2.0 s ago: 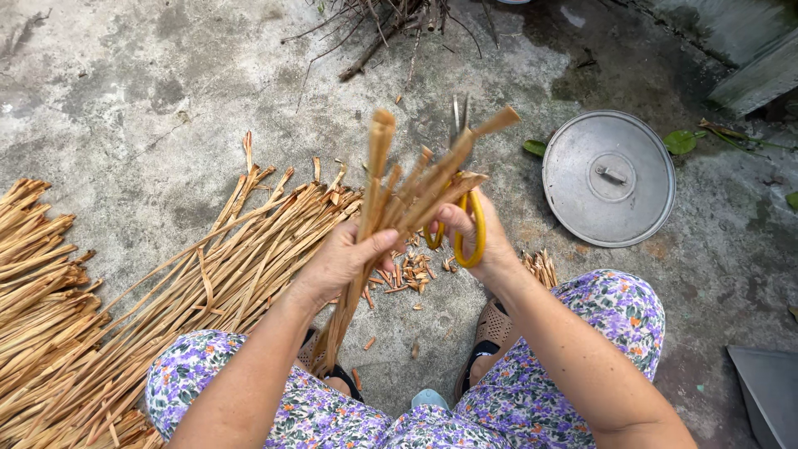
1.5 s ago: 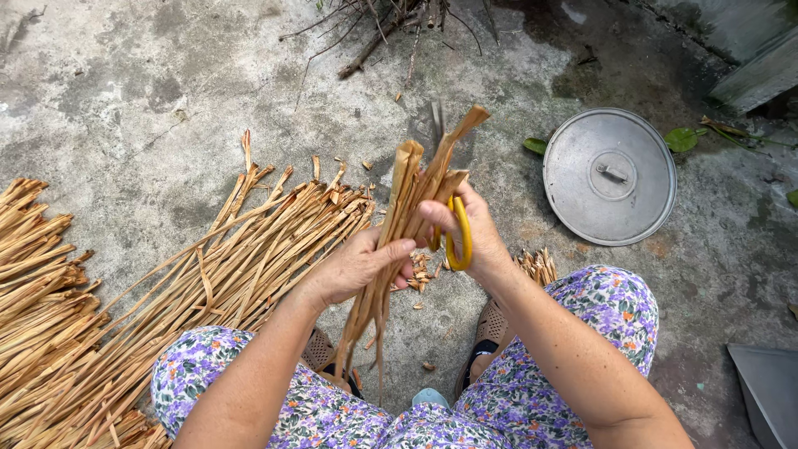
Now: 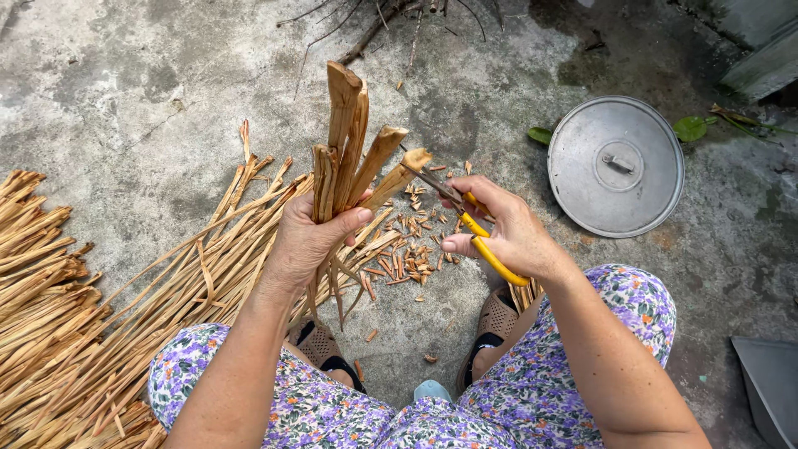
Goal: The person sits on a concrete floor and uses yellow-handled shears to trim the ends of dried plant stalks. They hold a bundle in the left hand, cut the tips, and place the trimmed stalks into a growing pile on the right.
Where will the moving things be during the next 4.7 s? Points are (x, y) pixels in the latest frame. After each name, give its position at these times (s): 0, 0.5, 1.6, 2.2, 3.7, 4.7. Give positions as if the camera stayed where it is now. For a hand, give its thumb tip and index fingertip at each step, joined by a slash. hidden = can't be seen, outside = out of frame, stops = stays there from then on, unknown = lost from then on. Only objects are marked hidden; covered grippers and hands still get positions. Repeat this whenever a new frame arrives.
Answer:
yellow-handled shears: (468, 215) (458, 223) (453, 211) (449, 195) (417, 229) (428, 229)
bundle of dried stalks: (337, 200) (326, 194) (336, 199) (379, 214) (353, 205) (359, 207)
left hand: (366, 217)/(365, 197) (356, 212)/(355, 197) (363, 204)/(367, 190) (405, 218)/(405, 208) (378, 196)/(374, 194) (386, 202)/(382, 200)
right hand: (442, 251)/(448, 187) (431, 243)/(441, 210) (426, 228)/(434, 185) (414, 224)/(433, 163) (394, 267)/(413, 210) (397, 252)/(413, 206)

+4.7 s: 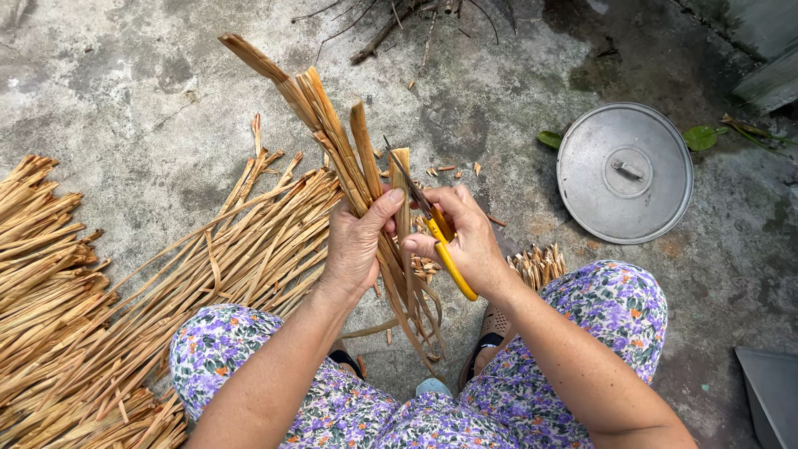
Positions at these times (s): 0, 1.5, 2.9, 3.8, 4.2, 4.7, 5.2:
yellow-handled shears: (435, 226) (497, 181) (483, 187) (467, 201) (430, 228) (433, 223) (484, 180)
bundle of dried stalks: (368, 202) (385, 217) (388, 212) (381, 213) (370, 211) (376, 210) (417, 232)
left hand: (395, 197)/(391, 196) (422, 226)/(414, 213) (414, 226)/(418, 220) (414, 208)/(413, 201) (395, 202)/(394, 196) (401, 203)/(400, 202) (447, 237)/(436, 228)
right hand: (404, 247)/(421, 203) (467, 190)/(478, 164) (444, 214)/(460, 177) (429, 215)/(447, 171) (399, 258)/(428, 193) (404, 234)/(418, 203) (444, 199)/(465, 162)

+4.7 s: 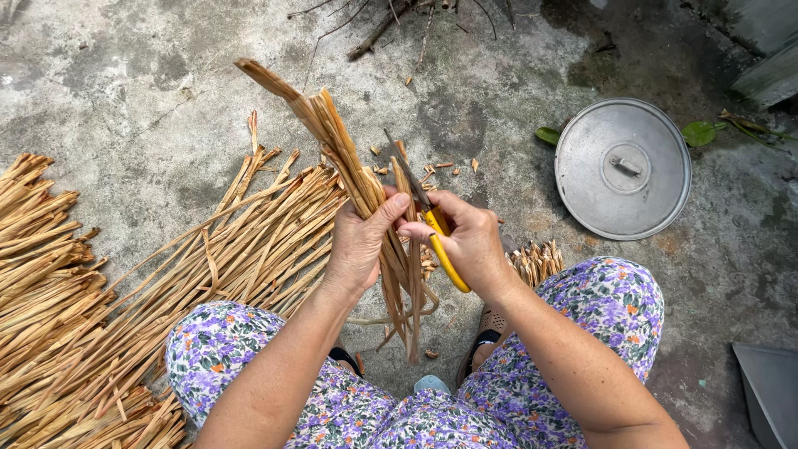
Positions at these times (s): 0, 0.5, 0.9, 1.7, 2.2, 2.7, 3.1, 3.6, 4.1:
yellow-handled shears: (431, 218) (483, 175) (482, 178) (428, 223) (424, 224) (443, 204) (458, 194) (518, 154) (738, 165)
bundle of dried stalks: (374, 206) (415, 228) (389, 222) (367, 215) (377, 217) (387, 220) (405, 225) (415, 253) (319, 227)
left hand: (399, 199)/(398, 198) (445, 232)/(434, 224) (410, 214)/(411, 207) (379, 191)/(381, 180) (391, 193)/(392, 188) (396, 195)/(400, 189) (429, 207)/(428, 205) (448, 248)/(439, 236) (335, 212)/(328, 202)
right hand: (402, 229)/(416, 198) (443, 193)/(463, 156) (449, 200)/(459, 167) (395, 250)/(421, 181) (392, 248)/(417, 192) (414, 210)/(424, 190) (420, 208)/(440, 172) (485, 166)/(495, 145) (787, 144)/(772, 146)

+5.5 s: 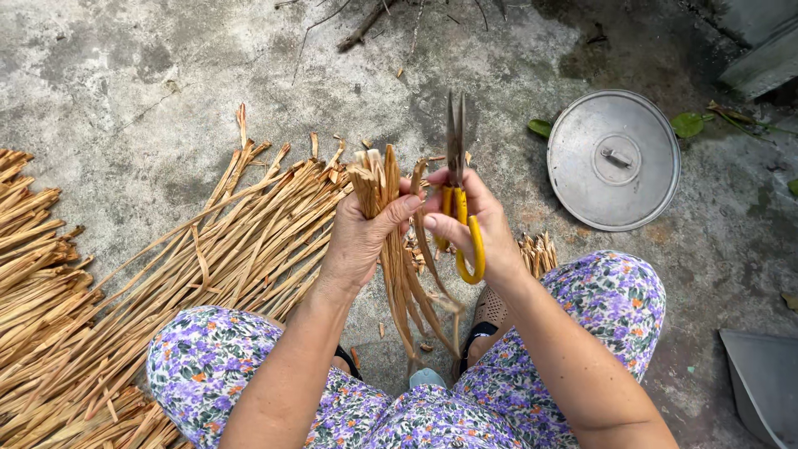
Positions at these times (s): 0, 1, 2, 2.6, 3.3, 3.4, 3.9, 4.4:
yellow-handled shears: (455, 197) (433, 228) (486, 177) (461, 190) (480, 183) (467, 197) (422, 218) (424, 222)
bundle of dried stalks: (388, 222) (383, 220) (404, 236) (405, 234) (395, 233) (383, 228) (378, 225) (377, 225)
left hand: (412, 201)/(411, 189) (402, 195)/(401, 191) (423, 215)/(427, 212) (430, 222)/(424, 199) (418, 223)/(421, 211) (407, 211)/(409, 202) (387, 189)/(385, 179) (387, 187)/(385, 186)
right hand: (424, 218)/(432, 182) (403, 241)/(425, 203) (449, 200)/(462, 170) (424, 209)/(437, 176) (442, 207)/(454, 153) (427, 213)/(451, 154) (397, 255)/(429, 181) (389, 251)/(427, 196)

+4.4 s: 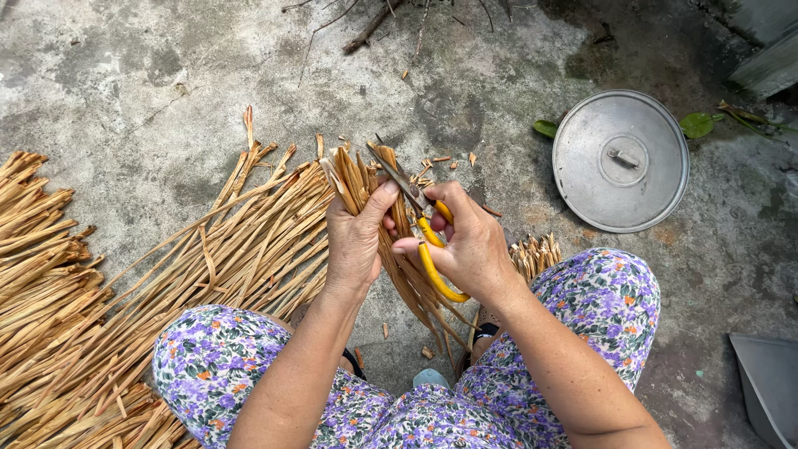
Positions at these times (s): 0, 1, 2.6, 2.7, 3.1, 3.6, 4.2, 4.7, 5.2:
yellow-handled shears: (426, 222) (418, 199) outside outside (567, 298) (582, 270) (620, 199) (495, 147) (459, 186)
bundle of dried stalks: (380, 224) (380, 204) (783, 335) (792, 338) (561, 315) hidden hidden hidden hidden
bundle of dried stalks: hidden hidden hidden hidden hidden hidden (324, 263) (309, 161) (418, 206)
left hand: (390, 188)/(389, 186) (381, 186)/(397, 168) (405, 231)/(396, 191) (403, 234)/(395, 195) (349, 243)/(334, 219) (325, 265)/(312, 247) (333, 260)/(324, 251) (321, 149)/(327, 153) (428, 247)/(425, 219)
right hand: (392, 250)/(430, 196) (397, 235)/(402, 179) unknown

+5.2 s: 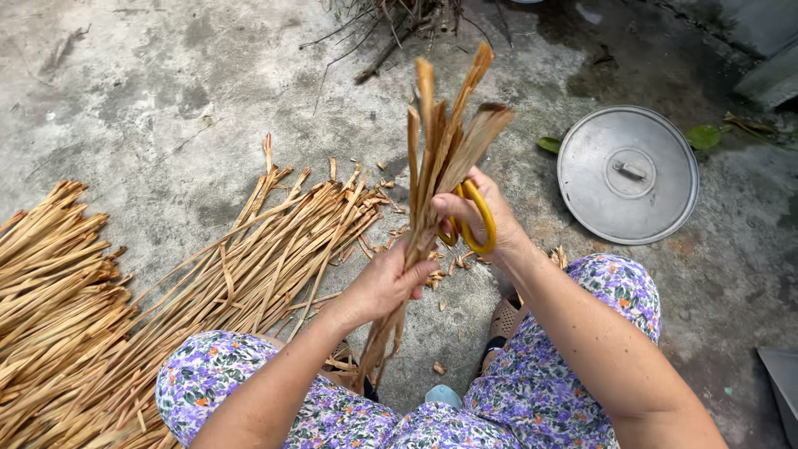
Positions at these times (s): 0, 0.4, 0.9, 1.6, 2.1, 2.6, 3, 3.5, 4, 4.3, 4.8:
yellow-handled shears: (464, 206) (478, 171) (454, 194) (508, 161) (452, 225) (536, 146) (483, 203) (528, 158) (471, 222) stops
bundle of dried stalks: (426, 224) (386, 219) (392, 214) (339, 217) (420, 240) (415, 258) (418, 254) (399, 245) (363, 225) stops
left hand: (436, 263)/(433, 237) (413, 223)/(414, 215) (412, 224)/(412, 212) (355, 225)/(361, 226) (426, 260)/(445, 263) (435, 273)/(441, 267) (449, 265)/(449, 245) (420, 238)/(434, 231) (386, 222)/(382, 207) (393, 230)/(382, 221) (388, 224)/(379, 209)
right hand: (436, 201)/(436, 177) (449, 179)/(460, 156) (435, 206)/(446, 175) (487, 157)/(502, 141) (413, 222)/(418, 181) (503, 173)/(522, 117) (458, 214)/(459, 160) (499, 177)/(504, 137) (455, 252)/(453, 197) (452, 251)/(454, 202) (445, 252)/(451, 222)

